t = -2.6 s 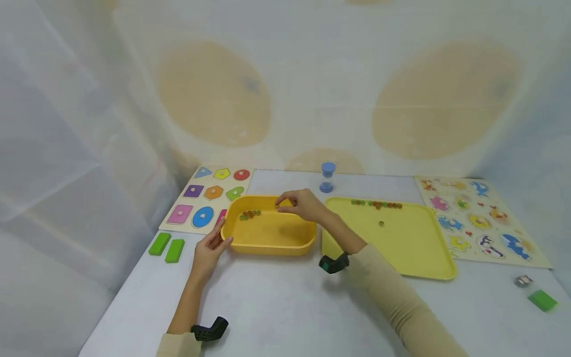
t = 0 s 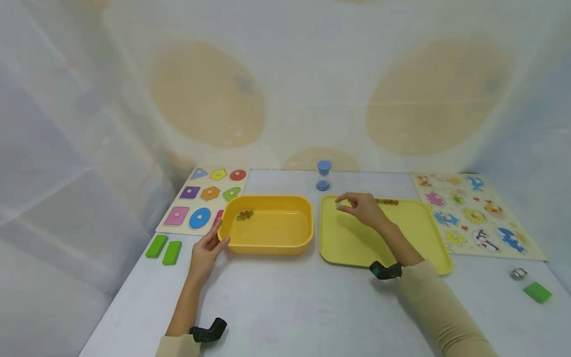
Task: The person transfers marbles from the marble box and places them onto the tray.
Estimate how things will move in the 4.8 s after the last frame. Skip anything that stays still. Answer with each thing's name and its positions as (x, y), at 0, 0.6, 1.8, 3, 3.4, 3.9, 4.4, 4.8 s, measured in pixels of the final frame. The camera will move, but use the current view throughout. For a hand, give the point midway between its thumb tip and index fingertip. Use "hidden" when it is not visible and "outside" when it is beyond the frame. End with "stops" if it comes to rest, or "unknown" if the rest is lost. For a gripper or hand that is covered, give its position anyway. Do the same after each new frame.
pale green glass marble: hidden hidden (250, 215) (334, 203) (366, 218) (371, 209) stops
right hand: (336, 206) (354, 211) (252, 215) (333, 205) (365, 217) (309, 198) (260, 208) (258, 213)

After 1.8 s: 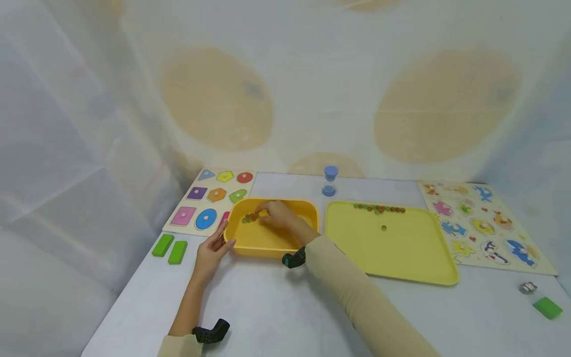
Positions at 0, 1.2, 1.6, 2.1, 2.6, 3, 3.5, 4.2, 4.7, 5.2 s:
pale green glass marble: (256, 216) (341, 207) (373, 223) (379, 214) stops
red glass marble: hidden (262, 214) (262, 214) (262, 214) (262, 214) (262, 214) (268, 216) (373, 222) (377, 221) (381, 219)
right hand: (258, 217) (339, 209) (372, 223) (315, 201) (266, 211) (263, 215) (270, 218) (372, 222) (329, 202) (263, 205)

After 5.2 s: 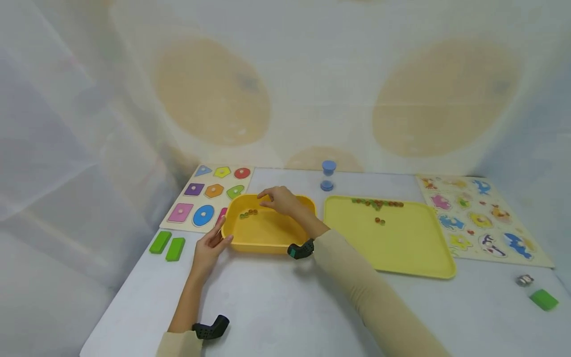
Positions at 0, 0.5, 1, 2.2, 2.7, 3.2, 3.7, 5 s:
amber glass marble: (255, 211) (257, 216) (294, 199) (378, 213) stops
orange glass marble: (251, 211) (251, 211) (251, 211) (251, 211) (251, 211) (251, 216) (283, 205) (369, 216)
right hand: (260, 202) (257, 216) (295, 200) (294, 195) (251, 209) (252, 217) (285, 207) (262, 201)

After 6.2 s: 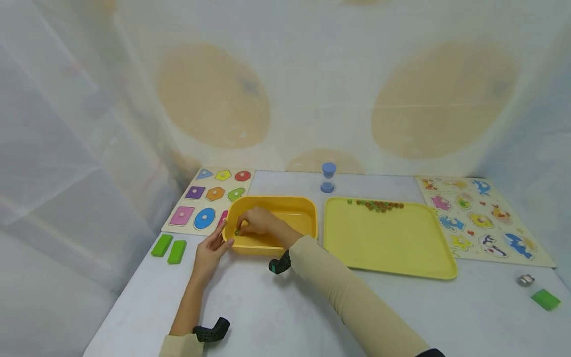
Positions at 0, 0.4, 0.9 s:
light green glass marble: (238, 229) (237, 229) (253, 213)
right hand: (240, 232) (237, 232) (256, 214)

